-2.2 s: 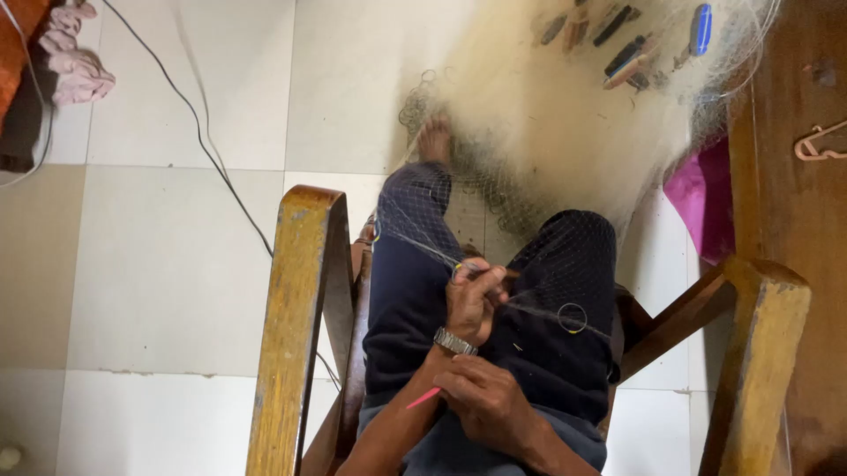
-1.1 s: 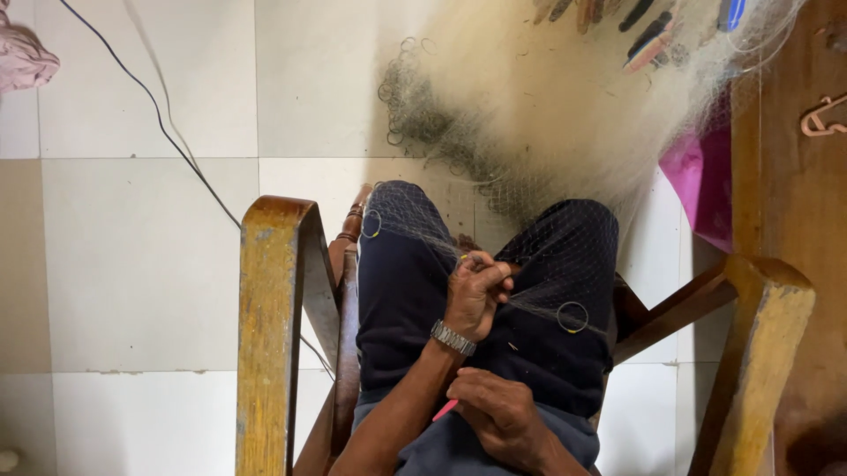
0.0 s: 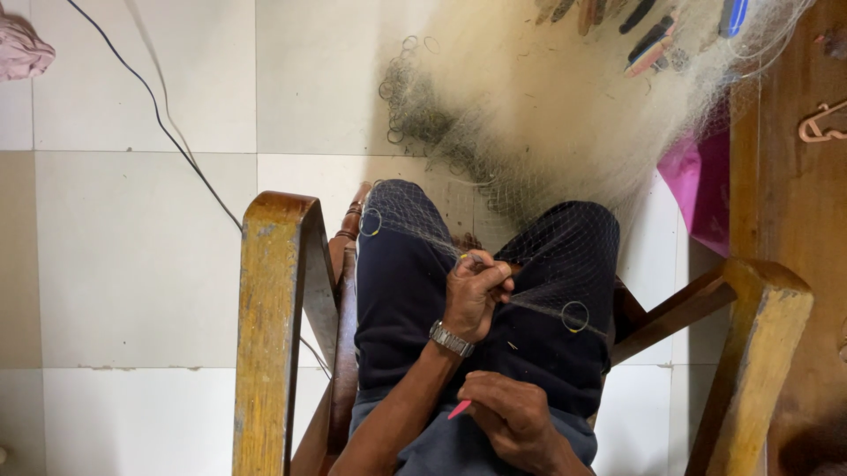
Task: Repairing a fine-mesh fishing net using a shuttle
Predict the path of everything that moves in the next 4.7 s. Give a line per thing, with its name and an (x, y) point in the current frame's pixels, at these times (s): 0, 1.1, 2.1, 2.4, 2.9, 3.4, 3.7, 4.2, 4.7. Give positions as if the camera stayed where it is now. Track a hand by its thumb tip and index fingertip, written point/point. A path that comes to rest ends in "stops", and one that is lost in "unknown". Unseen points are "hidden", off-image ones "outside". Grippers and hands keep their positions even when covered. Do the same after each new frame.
pink netting shuttle: (470, 402) (513, 414) (570, 229) (583, 273) (536, 346) (568, 259) (569, 256) (567, 247) (530, 239)
right hand: (467, 402)/(460, 394) (515, 418)/(500, 406) (566, 236)/(549, 237) (601, 269)/(580, 269) (545, 357)/(532, 346) (563, 260)/(555, 258) (558, 259)/(547, 252) (549, 256)/(540, 256) (525, 249)/(527, 249)

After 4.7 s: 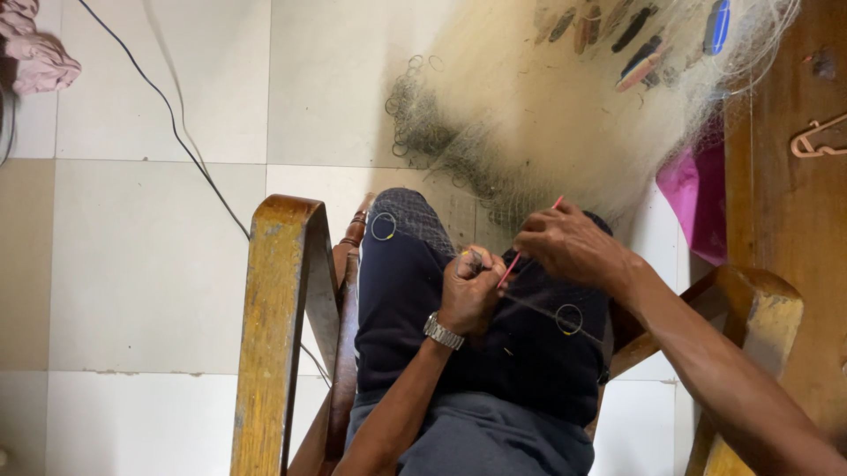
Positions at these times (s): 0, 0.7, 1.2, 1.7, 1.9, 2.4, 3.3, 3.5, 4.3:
pink netting shuttle: (528, 243) (521, 263) (522, 252) (509, 266) (500, 311) (497, 327) (508, 323) (505, 313) (465, 371)
right hand: (524, 253)/(526, 253) (519, 277)/(515, 269) (498, 302)/(492, 292) (492, 312)/(481, 298) (482, 368)/(469, 362) (496, 324)/(483, 315) (506, 312)/(497, 300) (502, 304)/(496, 293) (469, 365)/(460, 344)

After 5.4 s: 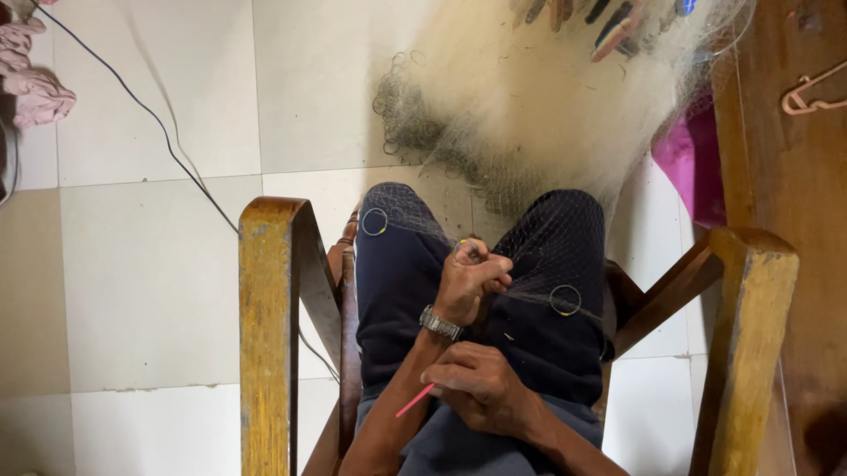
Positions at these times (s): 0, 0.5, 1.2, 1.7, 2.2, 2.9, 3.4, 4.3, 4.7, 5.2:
pink netting shuttle: (426, 391) (439, 383) (542, 281) (547, 244) (538, 265) (632, 258) (586, 208) (515, 282) (502, 280) (539, 274)
left hand: (508, 263)/(485, 256) (503, 247)/(480, 245) (498, 244)/(476, 244) (497, 243)/(477, 243) (494, 242)/(476, 242) (481, 280)/(472, 273) (487, 282)/(473, 274) (488, 283)/(476, 271) (490, 287)/(479, 272) (492, 290)/(480, 278)
right hand: (430, 384)/(423, 378) (443, 380)/(435, 370) (540, 289)/(535, 279) (544, 251)/(540, 245) (517, 254)/(531, 261) (620, 254)/(612, 239) (584, 222)/(579, 208) (529, 285)/(521, 281) (513, 285)/(504, 277) (522, 272)/(517, 276)

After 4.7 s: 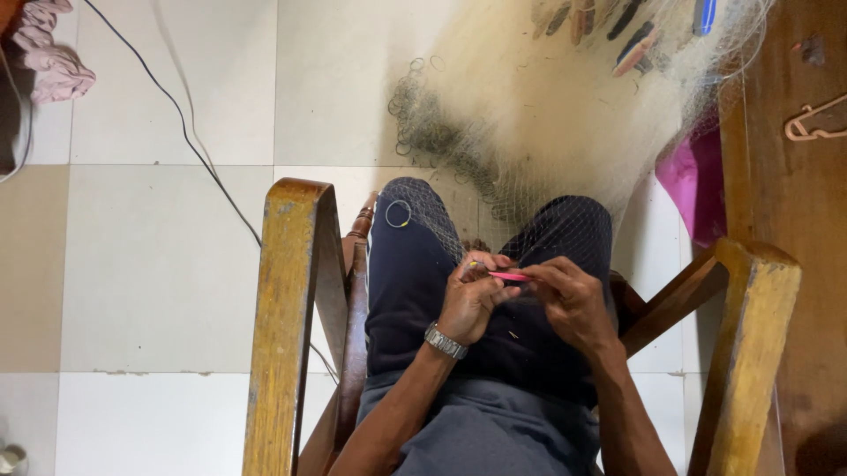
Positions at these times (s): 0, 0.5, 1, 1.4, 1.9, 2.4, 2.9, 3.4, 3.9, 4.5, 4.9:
pink netting shuttle: (519, 276) (562, 267) (661, 235) (592, 240) (380, 251) (543, 278) (537, 281) (519, 279) (495, 259) (436, 280) (428, 360)
fine-mesh fishing net: (562, 136) (563, 134) (560, 136) (560, 138) (561, 136) (555, 136) (556, 137) (558, 137) (560, 135) (566, 124) (565, 108)
left hand: (505, 283)/(495, 268) (507, 286)/(496, 274) (510, 287)/(489, 280) (515, 284)/(490, 274) (512, 281)/(488, 271) (513, 286)/(495, 272) (513, 285)/(494, 272) (521, 290)/(503, 276) (508, 282)/(492, 267) (511, 278)/(500, 269) (511, 289)/(491, 275)
right hand: (529, 282)/(521, 273) (545, 264)/(540, 268) (662, 230)/(655, 227) (587, 239)/(581, 230) (390, 263)/(378, 256) (565, 280)/(550, 272) (551, 284)/(544, 275) (529, 283)/(525, 266) (499, 264)/(500, 261) (444, 280)/(445, 283) (437, 355)/(434, 358)

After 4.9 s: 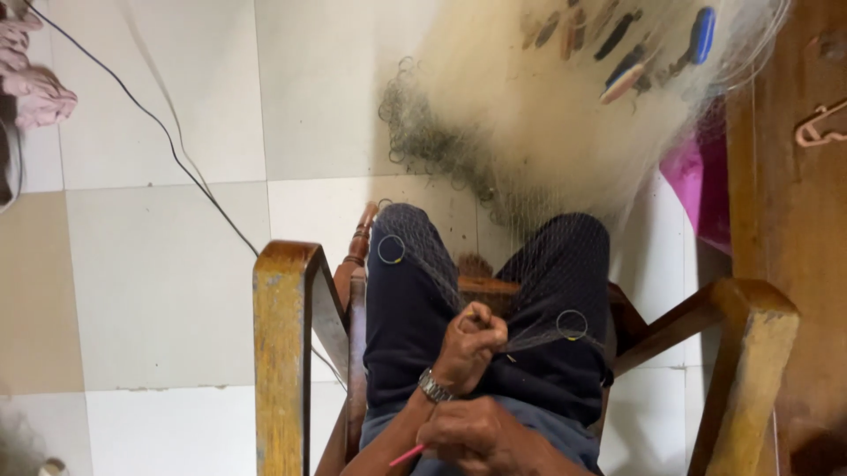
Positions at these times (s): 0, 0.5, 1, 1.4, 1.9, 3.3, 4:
pink netting shuttle: (417, 451) (413, 431) (469, 457) (634, 356) (597, 225) (480, 471) (349, 446)
fine-mesh fishing net: (556, 149) (563, 143) (566, 150) (560, 150) (554, 147) (553, 157) (538, 157)
left hand: (504, 337)/(484, 322) (491, 328)/(478, 314) (497, 316)/(478, 314) (498, 314)/(480, 314) (491, 314)/(476, 312) (488, 313)/(458, 321) (495, 354)/(476, 338)
right hand: (425, 448)/(424, 445) (418, 435)/(413, 428) (472, 462)/(462, 455) (631, 360)/(619, 358) (601, 206)/(597, 208) (499, 470)/(477, 456) (366, 436)/(354, 435)

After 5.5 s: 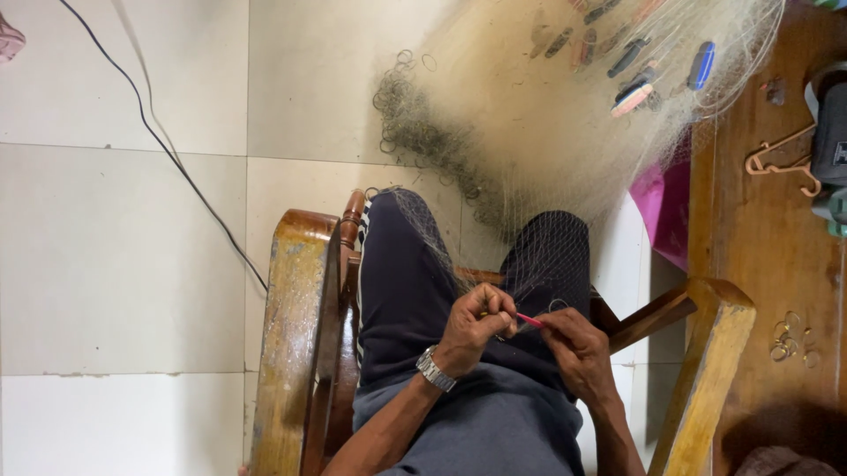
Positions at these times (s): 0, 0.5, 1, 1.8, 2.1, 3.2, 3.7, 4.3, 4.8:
pink netting shuttle: (532, 321) (532, 323) (502, 308) (621, 232) (635, 221) (554, 294) (551, 294) (559, 293) (558, 294)
fine-mesh fishing net: (556, 145) (556, 145) (558, 146) (561, 145) (562, 143) (583, 151) stops
left hand: (510, 316)/(493, 316) (508, 318)/(491, 317) (505, 318)/(491, 312) (511, 323)/(493, 316) (506, 323)/(488, 317) (517, 304)/(493, 299) stops
right hand: (543, 328)/(534, 322) (540, 330)/(531, 324) (508, 312)/(505, 298) (633, 218)/(641, 216) (644, 203)/(650, 203) (561, 303)/(554, 292) stops

